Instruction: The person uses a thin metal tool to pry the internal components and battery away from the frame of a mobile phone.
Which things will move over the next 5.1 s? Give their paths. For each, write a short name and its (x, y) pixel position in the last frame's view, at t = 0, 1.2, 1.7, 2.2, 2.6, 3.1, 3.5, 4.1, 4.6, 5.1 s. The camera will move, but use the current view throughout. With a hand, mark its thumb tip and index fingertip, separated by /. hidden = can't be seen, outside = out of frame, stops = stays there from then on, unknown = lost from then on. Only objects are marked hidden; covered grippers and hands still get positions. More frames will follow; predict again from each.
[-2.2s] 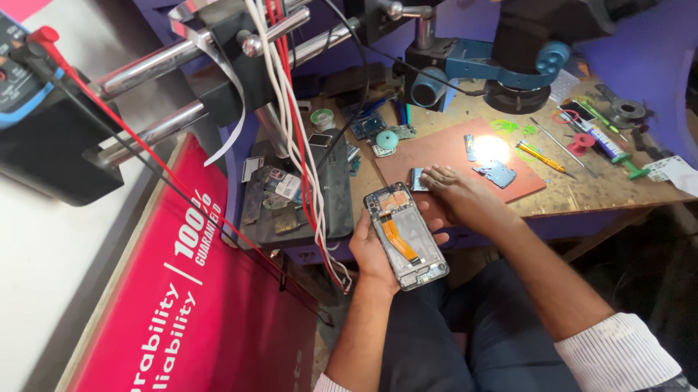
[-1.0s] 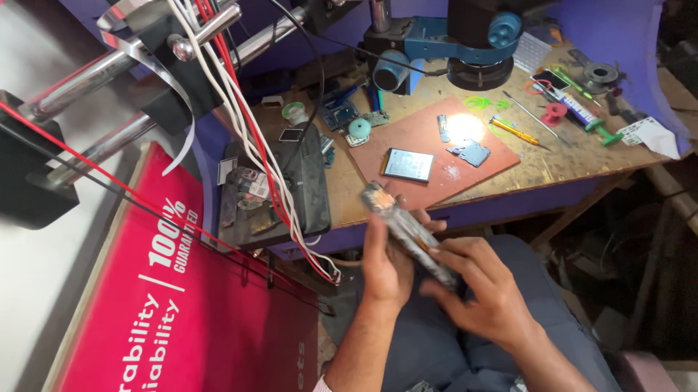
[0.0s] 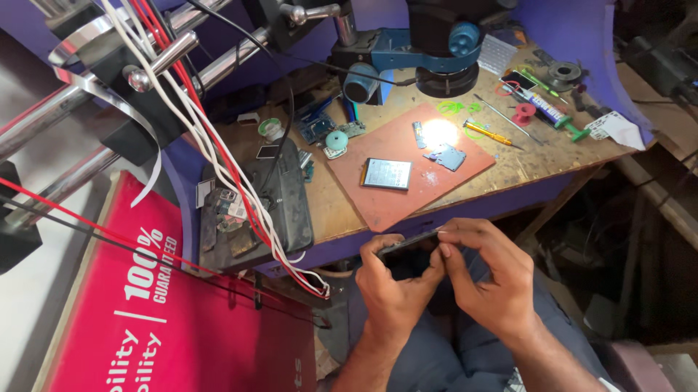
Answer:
opened smartphone with loose screen: (410, 248) (406, 236) (403, 250) (401, 249) (398, 252) (412, 256) (412, 257) (420, 258) (398, 253) (380, 256)
thin metal pry tool: (507, 118) (507, 118) (507, 118) (519, 129) (463, 176) (565, 258) (573, 266) (579, 237) (501, 193) (480, 177)
left hand: (442, 249)/(394, 238) (437, 238)/(393, 221) (421, 224)/(395, 210) (411, 223)/(387, 209) (417, 229)/(388, 218) (450, 255)/(402, 235) (449, 255)/(401, 238) (455, 259)/(407, 242) (431, 246)/(388, 223) (406, 234)/(371, 222)
right hand: (448, 243)/(450, 233) (462, 233)/(472, 214) (535, 143)/(542, 139) (540, 111)/(551, 115) (454, 177)/(457, 174) (494, 242)/(500, 236) (493, 247)/(501, 240) (494, 239)/(503, 232) (524, 205)/(525, 193) (477, 172)/(479, 168)

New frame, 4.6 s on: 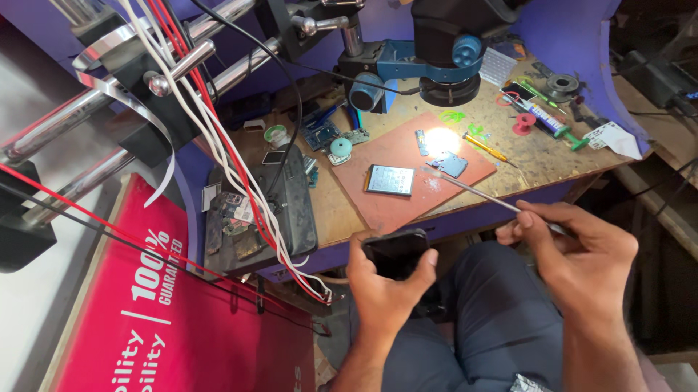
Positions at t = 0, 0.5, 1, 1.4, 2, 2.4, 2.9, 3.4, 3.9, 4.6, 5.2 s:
opened smartphone with loose screen: (401, 261) (384, 264) (384, 286) (375, 293) (408, 278) (422, 284) (425, 289) (432, 284) (432, 287) (444, 291) (443, 286)
thin metal pry tool: (502, 204) (481, 188) (514, 190) (540, 245) (559, 276) (564, 313) (543, 340) (571, 289) (544, 343) (585, 258) (582, 246)
left hand: (434, 255)/(392, 231) (409, 243)/(375, 230) (361, 240)/(379, 227) (330, 247)/(388, 231) (437, 276)/(400, 246) (463, 283)/(416, 266) (463, 283)/(411, 275) (467, 280)/(420, 272) (469, 280)/(420, 274) (479, 289)/(431, 277) (483, 295)/(432, 270)
right hand: (523, 215)/(524, 203) (478, 183)/(480, 180) (466, 199)/(465, 192) (495, 241)/(498, 239) (508, 262)/(509, 261) (496, 283)/(504, 281) (483, 285)/(497, 288) (495, 275)/(502, 272) (486, 279)/(487, 286) (511, 276)/(513, 268) (502, 276)/(502, 271)

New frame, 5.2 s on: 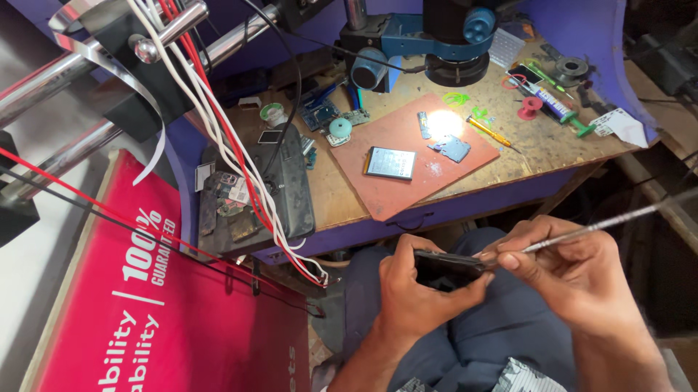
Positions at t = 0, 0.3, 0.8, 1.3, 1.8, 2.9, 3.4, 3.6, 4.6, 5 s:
opened smartphone with loose screen: (447, 268) (440, 271) (422, 265) (424, 264) (417, 250) (380, 180) (379, 187) (377, 190) (398, 195) (419, 195)
thin metal pry tool: (591, 229) (559, 216) (569, 314) (529, 350) (546, 215) (463, 170) (459, 172) (457, 176) (521, 198) (482, 162)
left hand: (488, 277)/(436, 252) (481, 282)/(430, 241) (463, 270)/(409, 241) (469, 269)/(411, 241) (453, 256)/(406, 227) (382, 167)/(356, 146) (369, 173)/(349, 144) (362, 182)/(349, 153) (402, 200)/(372, 148) (413, 203)/(397, 158)
right hand: (507, 258)/(507, 253) (496, 260)/(499, 257) (483, 276)/(496, 274) (477, 269)/(477, 272) (465, 248)/(465, 240) (399, 177)/(402, 174) (405, 190)/(406, 193) (405, 195)/(407, 196) (444, 194)/(445, 189) (430, 169)/(428, 163)

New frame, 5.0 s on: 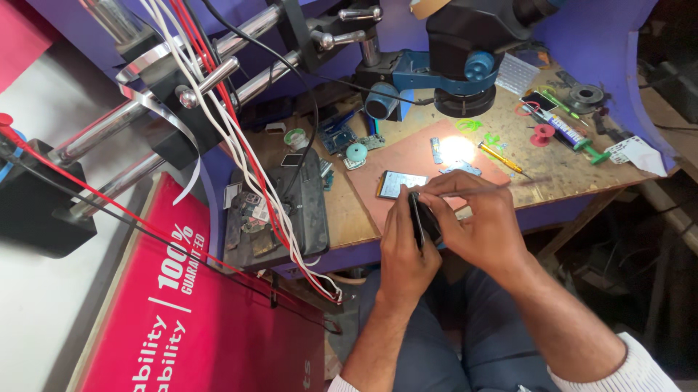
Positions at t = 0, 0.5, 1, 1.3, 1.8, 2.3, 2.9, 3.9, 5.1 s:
opened smartphone with loose screen: (422, 220) (415, 215) (394, 222) (374, 220) (395, 220) (397, 225) (373, 226) (411, 247) (368, 272)
thin metal pry tool: (480, 191) (424, 127) (417, 161) (424, 168) (472, 153) (416, 173) (402, 173) (468, 255) (483, 275)
left hand: (418, 227)/(402, 185) (405, 221)/(401, 187) (390, 219)/(387, 192) (367, 213)/(359, 183) (393, 216)/(392, 190) (392, 218)/(385, 189) (367, 217)/(361, 197) (376, 229)/(366, 209) (360, 247)/(385, 237)
right hand: (431, 196)/(429, 191) (408, 172)/(417, 170) (398, 182)/(403, 184) (396, 200)/(403, 205) (428, 173)/(425, 174) (398, 194)/(402, 197) (386, 205)/(392, 214) (423, 283)/(424, 222) (446, 265)/(444, 253)

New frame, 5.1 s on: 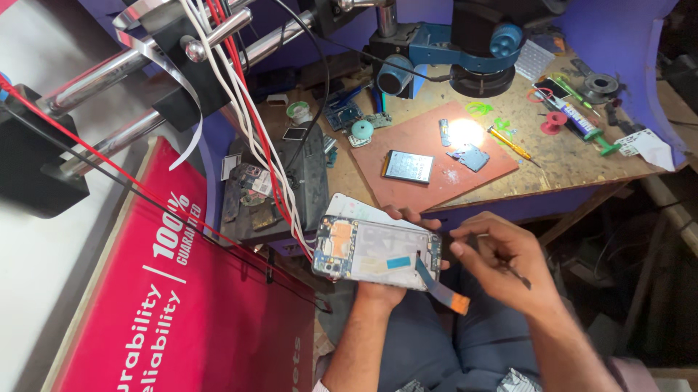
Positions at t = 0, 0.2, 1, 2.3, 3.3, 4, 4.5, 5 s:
opened smartphone with loose screen: (377, 253) (382, 265) (409, 274) (393, 257) (392, 251) (397, 233) (405, 230) (414, 234)
thin metal pry tool: (496, 261) (496, 264) hidden (436, 263) (455, 275) (469, 275) (479, 276) (498, 285)
left hand: (371, 227)/(398, 218) (385, 228)/(401, 221) (414, 248)/(408, 222) (384, 220)/(405, 211) (399, 233)/(403, 210) (402, 270)/(409, 217) (419, 268)/(414, 214) (436, 279)/(425, 218)
right hand: (458, 250)/(457, 237) (446, 254)/(444, 238) (443, 239)/(448, 232) (437, 286)/(436, 228) (435, 290)/(445, 234) (430, 282)/(458, 235) (439, 291)/(460, 241) (449, 292)/(466, 244)

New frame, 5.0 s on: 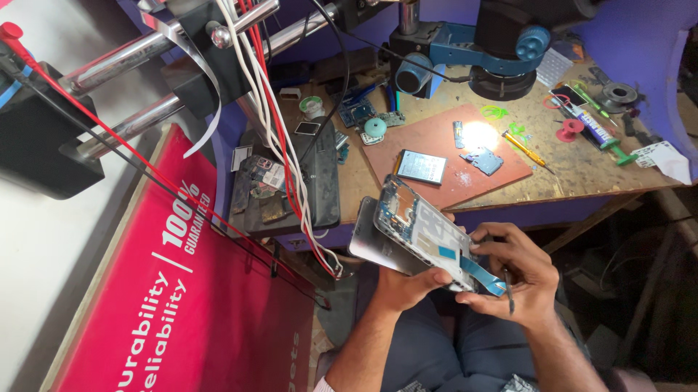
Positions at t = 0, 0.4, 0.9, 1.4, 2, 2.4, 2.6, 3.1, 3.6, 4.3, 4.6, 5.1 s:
opened smartphone with loose screen: (425, 234) (432, 240) (418, 254) (413, 263) (410, 269) (415, 259) (419, 263) (417, 266) (415, 251) (409, 263) stops
thin metal pry tool: (508, 289) (518, 303) (508, 347) (499, 353) (502, 357) (524, 331) (528, 332) (554, 352) (516, 320) (599, 305) (593, 307) (594, 299)
left hand: (447, 279)/(436, 218) (447, 288)/(436, 218) (420, 307)/(440, 222) (407, 311)/(434, 228) (400, 327)/(431, 235) (413, 319)/(435, 226) (418, 314)/(433, 225) (412, 316)/(433, 232) (435, 314)/(431, 215) (402, 324)/(434, 227) (404, 329)/(432, 226) (408, 330)/(433, 226)
right hand: (459, 293)/(477, 246) (463, 298)/(483, 253) (453, 317)/(500, 267) (445, 320)/(493, 273) (458, 324)/(487, 277) (462, 325)/(491, 259) (466, 319)/(496, 243) (467, 321)/(488, 255) (459, 321)/(486, 243) (554, 293)/(551, 285) (534, 288)/(535, 281) (521, 282)/(526, 275)

